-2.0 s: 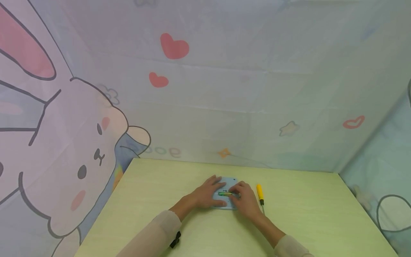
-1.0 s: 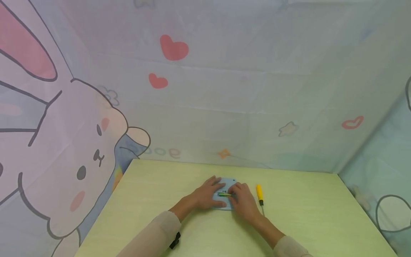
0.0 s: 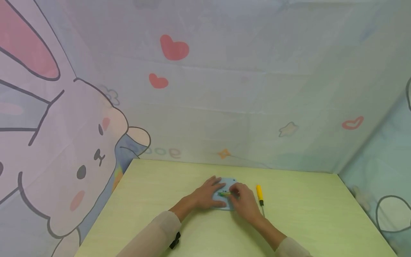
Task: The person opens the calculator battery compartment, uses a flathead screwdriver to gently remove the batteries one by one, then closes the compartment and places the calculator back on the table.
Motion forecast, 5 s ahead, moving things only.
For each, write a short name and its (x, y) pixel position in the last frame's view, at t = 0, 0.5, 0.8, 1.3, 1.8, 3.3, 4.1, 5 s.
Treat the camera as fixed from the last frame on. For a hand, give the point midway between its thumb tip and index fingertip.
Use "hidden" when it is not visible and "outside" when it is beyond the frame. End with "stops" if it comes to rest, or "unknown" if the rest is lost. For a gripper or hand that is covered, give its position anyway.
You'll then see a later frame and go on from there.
green battery: (225, 194) (230, 192) (232, 192) (239, 191) (242, 192) (249, 200) (250, 205) (247, 208)
right hand: (227, 189) (230, 187) (232, 185) (237, 184) (239, 184) (245, 189) (245, 194) (243, 196)

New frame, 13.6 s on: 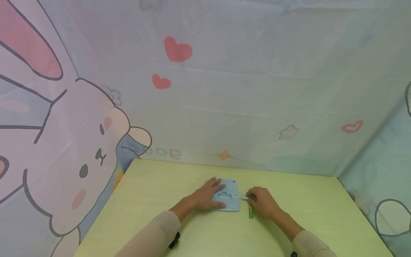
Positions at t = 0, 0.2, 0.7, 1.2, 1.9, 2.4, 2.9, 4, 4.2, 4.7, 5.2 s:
light blue battery cover: (246, 198) (246, 198) (245, 197) (244, 196) (244, 196) (240, 195) (237, 194) (233, 194) stops
right hand: (243, 194) (244, 194) (243, 193) (242, 192) (241, 192) (237, 192) (235, 191) (232, 191) stops

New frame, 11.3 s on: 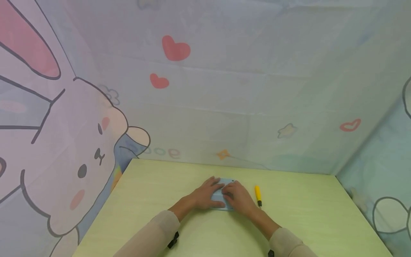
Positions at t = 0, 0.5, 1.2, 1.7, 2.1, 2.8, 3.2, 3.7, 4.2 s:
right hand: (221, 190) (219, 192) (221, 191) (221, 191) (222, 189) (227, 188) (232, 187) stops

